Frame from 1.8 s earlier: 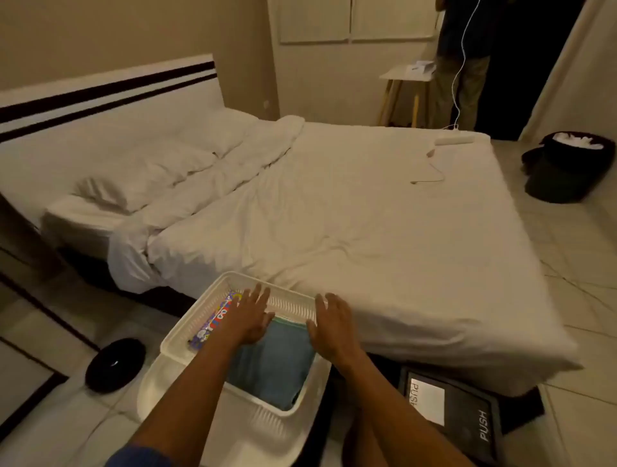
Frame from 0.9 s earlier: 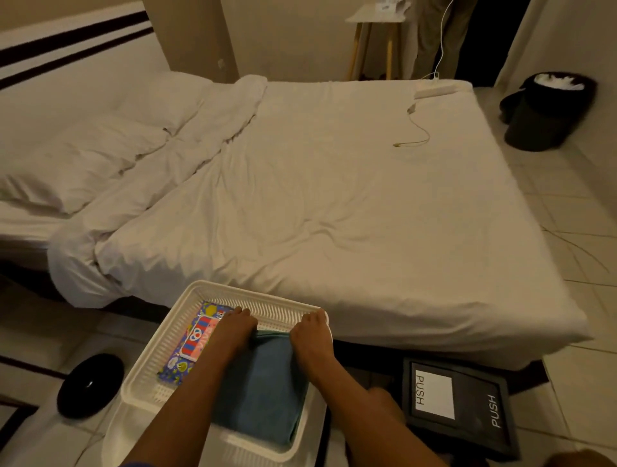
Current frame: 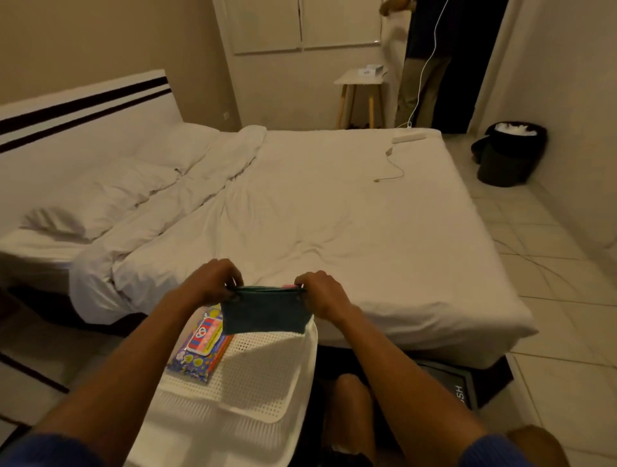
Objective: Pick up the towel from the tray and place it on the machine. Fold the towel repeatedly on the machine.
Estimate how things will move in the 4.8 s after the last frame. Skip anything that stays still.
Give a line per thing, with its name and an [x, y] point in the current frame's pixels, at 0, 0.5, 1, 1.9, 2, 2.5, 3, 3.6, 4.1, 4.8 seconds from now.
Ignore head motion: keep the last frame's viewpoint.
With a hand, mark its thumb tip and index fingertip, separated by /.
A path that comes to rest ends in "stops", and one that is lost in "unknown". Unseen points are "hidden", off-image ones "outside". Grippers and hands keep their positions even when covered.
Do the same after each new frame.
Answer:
blue folded towel: [267, 310] [398, 300] [477, 402] [471, 430] [471, 427] [461, 410] [455, 407] stops
left hand: [235, 299]/[238, 289] [350, 267]/[355, 257] [418, 361]/[419, 347] [427, 396]/[429, 385] [427, 395]/[428, 386] [421, 373]/[424, 367] [418, 363]/[420, 353] [405, 382]/[398, 360] stops
right hand: [303, 294]/[296, 290] [439, 266]/[429, 257] [518, 366]/[505, 354] [506, 416]/[496, 411] [502, 408]/[494, 407] [489, 388]/[482, 388] [482, 382]/[477, 373] [417, 388]/[431, 363] [428, 394]/[438, 369] [430, 389]/[437, 366]

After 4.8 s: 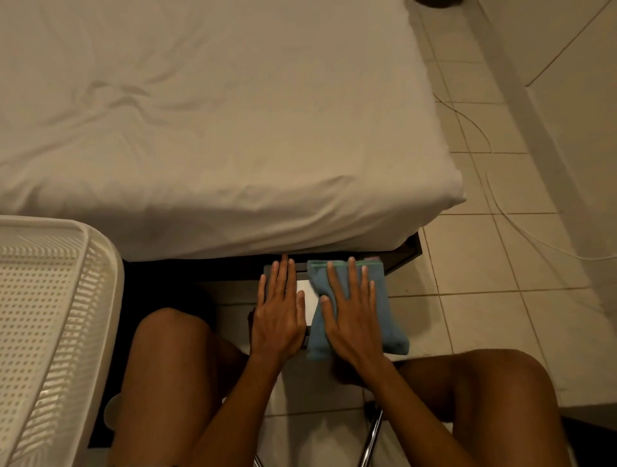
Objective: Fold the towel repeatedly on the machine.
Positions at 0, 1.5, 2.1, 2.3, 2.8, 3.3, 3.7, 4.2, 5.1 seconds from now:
right hand: [325, 297]/[336, 264] [341, 287]/[365, 262] [346, 280]/[367, 254] [334, 314]/[352, 282] [336, 301]/[353, 270] [333, 298]/[344, 266] [332, 295]/[345, 265] [322, 306]/[331, 273] [339, 301]/[352, 269]

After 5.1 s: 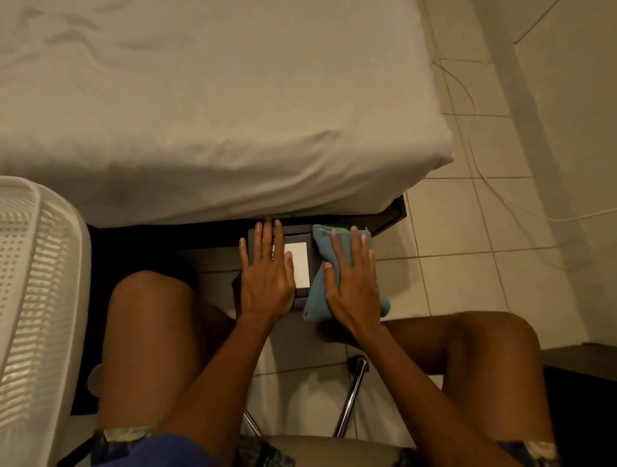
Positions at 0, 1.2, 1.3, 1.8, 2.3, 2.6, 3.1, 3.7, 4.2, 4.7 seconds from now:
blue folded towel: [344, 273] [346, 260] [347, 267] [347, 271] [346, 263] [347, 259] [350, 266] [355, 259] [357, 264] [357, 272]
right hand: [326, 265]/[339, 233] [322, 249]/[334, 218] [319, 266]/[331, 235] [321, 267]/[337, 238] [321, 258]/[329, 227] [323, 256]/[329, 225] [329, 261]/[339, 233] [339, 252]/[347, 224] [342, 254]/[358, 226] [343, 268]/[358, 239]

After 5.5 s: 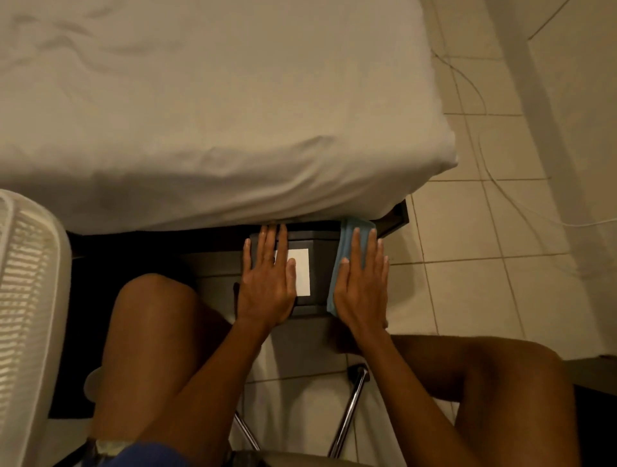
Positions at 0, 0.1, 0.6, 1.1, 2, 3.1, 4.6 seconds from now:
blue folded towel: [358, 270] [356, 275] [353, 278] [352, 269] [354, 273] [346, 270] [343, 269]
right hand: [346, 261]/[362, 232] [340, 267]/[358, 239] [331, 279]/[339, 247] [325, 257]/[344, 228] [325, 270]/[336, 236] [316, 269]/[324, 234] [323, 251]/[341, 223]

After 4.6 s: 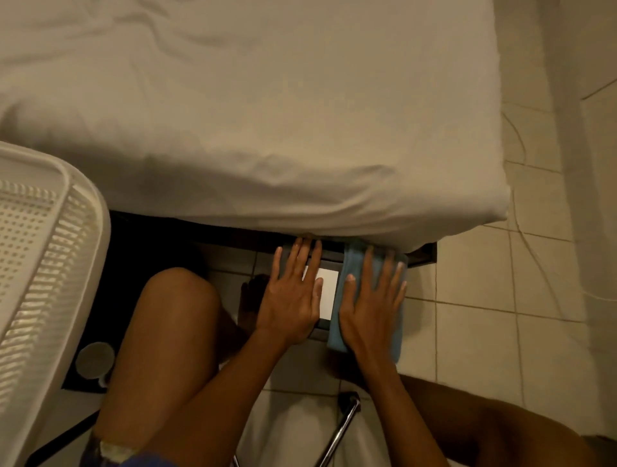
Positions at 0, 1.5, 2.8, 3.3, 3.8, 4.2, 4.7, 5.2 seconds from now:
right hand: [353, 278]/[374, 253] [363, 283]/[388, 258] [370, 272]/[393, 252] [349, 291]/[366, 262] [356, 295]/[371, 265] [360, 287]/[375, 259] [350, 285]/[367, 255] [361, 281]/[383, 256]

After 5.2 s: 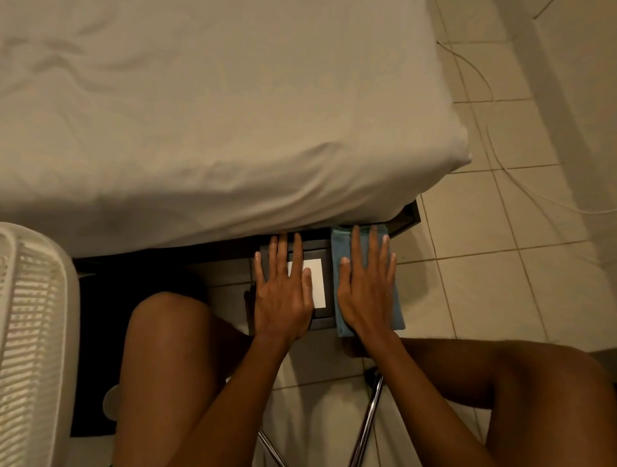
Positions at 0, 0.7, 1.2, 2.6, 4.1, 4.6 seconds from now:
blue folded towel: [366, 281] [364, 283] [366, 270] [364, 264] [361, 275] [361, 267]
right hand: [345, 260]/[361, 230] [338, 278]/[350, 244] [344, 248]/[359, 224] [332, 250]/[350, 220] [331, 272]/[347, 239] [334, 261]/[350, 230]

